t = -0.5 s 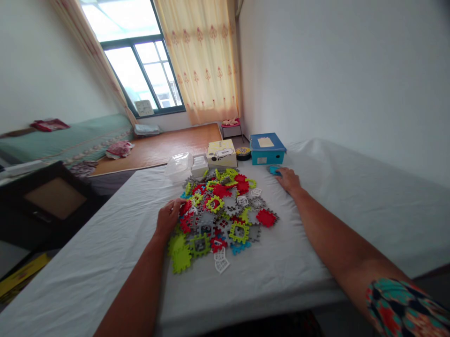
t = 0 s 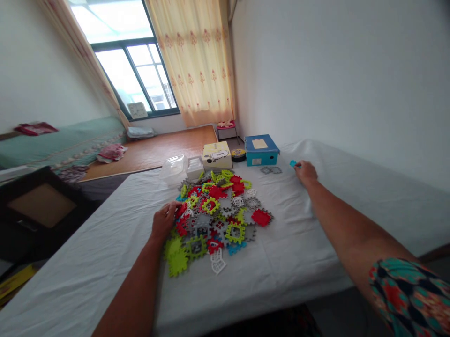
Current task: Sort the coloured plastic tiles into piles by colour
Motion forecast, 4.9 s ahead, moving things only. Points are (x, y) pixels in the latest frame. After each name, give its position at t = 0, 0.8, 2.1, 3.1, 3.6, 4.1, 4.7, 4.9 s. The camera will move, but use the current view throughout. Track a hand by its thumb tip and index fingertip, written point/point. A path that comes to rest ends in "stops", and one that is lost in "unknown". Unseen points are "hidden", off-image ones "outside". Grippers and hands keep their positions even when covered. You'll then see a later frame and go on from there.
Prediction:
small blue tile: (293, 164) (306, 170) stops
grey toothed tile: hidden (247, 192) (253, 180) (266, 173) (266, 173) hidden hidden hidden
grey toothed tile: hidden hidden hidden (240, 198) (272, 172) (268, 171) stops
red toothed tile: (236, 180) (236, 180) (236, 180) (236, 180) (236, 180) (236, 181) (254, 176) (283, 170)
right hand: (295, 169)/(296, 168) (242, 192)/(240, 189) (249, 178)/(249, 179) (241, 206)/(236, 193) (270, 174)/(270, 168) (245, 193)/(239, 190) (260, 171)/(257, 172) (285, 164)/(283, 166)

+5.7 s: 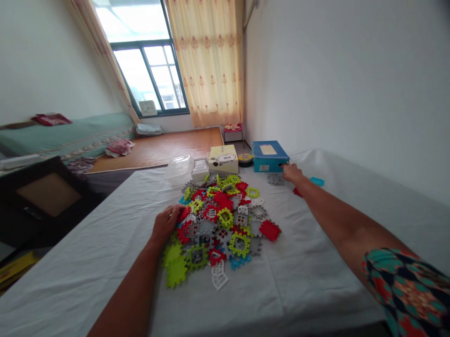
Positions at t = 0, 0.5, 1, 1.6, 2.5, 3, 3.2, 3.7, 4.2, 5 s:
small blue tile: (317, 182) (316, 179) (307, 177) stops
red toothed tile: (297, 192) (297, 192) (305, 191) (341, 196) stops
solid red square tile: (270, 229) (270, 229) (270, 229) (270, 229) (343, 191) (344, 194) stops
grey toothed tile: hidden hidden hidden hidden hidden (237, 200) (238, 203) (267, 184) hidden hidden
lime green frame tile: (252, 193) (252, 193) (252, 193) (252, 193) (252, 193) (252, 193) (252, 193) (252, 193) (252, 193) (267, 179)
right hand: (282, 174)/(279, 168) (313, 179)/(315, 176) (303, 194)/(299, 188) (291, 206)/(289, 200) (330, 192)/(337, 185) (236, 208)/(232, 198) (237, 213)/(231, 199) (265, 185)/(268, 181) (266, 186)/(265, 181) (267, 182)/(272, 181)

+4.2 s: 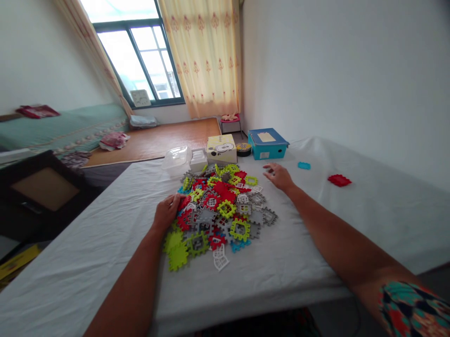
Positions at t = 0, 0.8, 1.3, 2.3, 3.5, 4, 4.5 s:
lime green frame tile: (251, 181) (265, 167) (272, 166) (315, 189) stops
grey toothed frame tile: hidden hidden hidden hidden (253, 192) (277, 168) (274, 169)
left hand: (180, 196)/(187, 198) (180, 196)/(185, 198) (179, 196)/(185, 199) (180, 197)/(185, 198) (179, 196)/(184, 198) (182, 198)/(186, 197) (182, 209)/(183, 198)
right hand: (264, 175)/(263, 169) (265, 170)/(270, 170) (272, 167)/(277, 167) (325, 173)/(326, 168) (254, 187)/(250, 187) (278, 170)/(276, 164) (260, 184)/(253, 180)

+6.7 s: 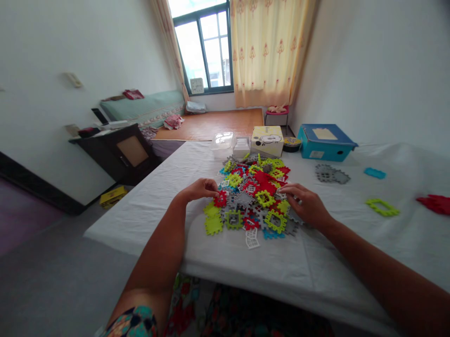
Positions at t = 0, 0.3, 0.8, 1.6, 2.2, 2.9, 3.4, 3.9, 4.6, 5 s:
red toothed frame tile: (220, 198) (237, 185) (333, 174) outside stops
heap of mixed coloured tiles: (252, 195) (252, 195) (252, 195) (259, 196) (253, 181) stops
lime green toothed frame tile: hidden hidden hidden hidden hidden (284, 171) (367, 180) (388, 202) hidden hidden
solid lime green tile: hidden hidden hidden hidden hidden hidden hidden (288, 177) (376, 199) (388, 211)
left hand: (218, 196)/(216, 194) (233, 185)/(228, 183) (260, 189)/(259, 189) (230, 235)/(237, 201) (241, 189)/(245, 172) (250, 174)/(254, 173) (264, 188)/(265, 188) (269, 181)/(271, 183) (248, 173)/(254, 171) (250, 175)/(257, 175)
right hand: (288, 196)/(279, 193) (279, 199)/(273, 191) (340, 176)/(336, 170) (334, 183)/(326, 173) (265, 199)/(259, 190) (283, 173)/(283, 172) (358, 174)/(357, 173) (293, 189)/(286, 174) (377, 188)/(377, 193) (352, 195)/(354, 197)

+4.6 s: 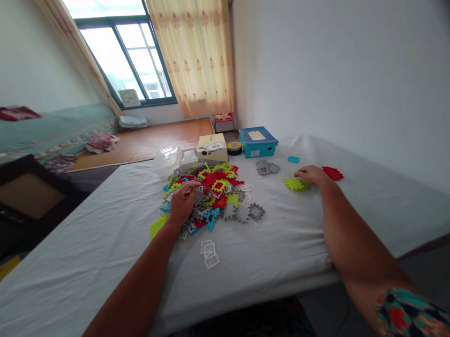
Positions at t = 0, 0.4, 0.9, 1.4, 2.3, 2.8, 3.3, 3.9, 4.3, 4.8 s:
solid lime green tile: (295, 183) (301, 192) (301, 192) (301, 192) (301, 192) hidden hidden hidden hidden hidden
lime green toothed frame tile: (219, 186) (219, 186) (219, 185) (277, 181) (286, 186) hidden hidden hidden hidden hidden
solid lime green tile: hidden hidden hidden hidden (241, 194) (287, 189) (287, 189) (287, 189) hidden hidden
solid lime green tile: (159, 227) (159, 227) (159, 227) (159, 227) (159, 227) (161, 231) (155, 207) (229, 200) (278, 177) (291, 187)
left hand: (195, 190)/(200, 187) (197, 192)/(204, 189) (218, 197)/(224, 197) (218, 197)/(225, 198) (212, 195)/(216, 192) (165, 246)/(165, 215) (166, 208)/(165, 200) (231, 202)/(230, 200) (189, 197)/(190, 191) (183, 206)/(186, 199)
right hand: (296, 173)/(298, 176) (284, 183)/(286, 184) (248, 188)/(244, 186) (273, 175)/(272, 176) (245, 189)/(240, 184) (274, 178)/(272, 174) (259, 186)/(256, 186) (235, 203)/(228, 191) (277, 173)/(275, 171) (289, 177)/(289, 175)

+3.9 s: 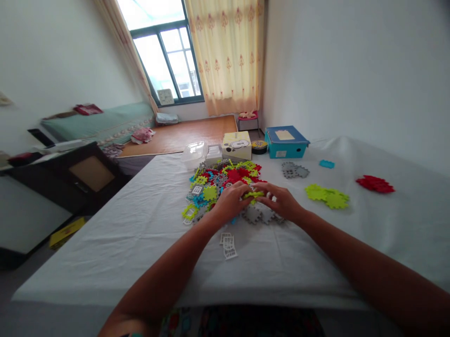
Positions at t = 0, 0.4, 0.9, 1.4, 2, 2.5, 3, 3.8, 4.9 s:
solid lime green tile: (254, 195) (308, 179) (323, 191) (323, 191) hidden hidden hidden hidden hidden
solid lime green tile: (210, 193) (210, 193) (210, 193) (209, 198) (306, 185) (312, 188) (318, 191) stops
red toothed tile: hidden hidden hidden hidden hidden (221, 194) (232, 187) (361, 177) (372, 182)
left hand: (254, 198)/(252, 196) (213, 188)/(214, 183) (207, 196)/(209, 190) (208, 195)/(205, 195) (230, 188)/(232, 185) (226, 197)/(226, 188) (228, 187)/(230, 186) (216, 180)/(218, 176) (241, 196)/(245, 193)
right hand: (257, 199)/(251, 186) (305, 175)/(303, 173) (319, 181)/(319, 179) (281, 183)/(279, 183) (302, 179)/(298, 180) (295, 181)/(291, 177) (274, 185)/(269, 178) (367, 175)/(370, 170) (264, 196)/(257, 185)

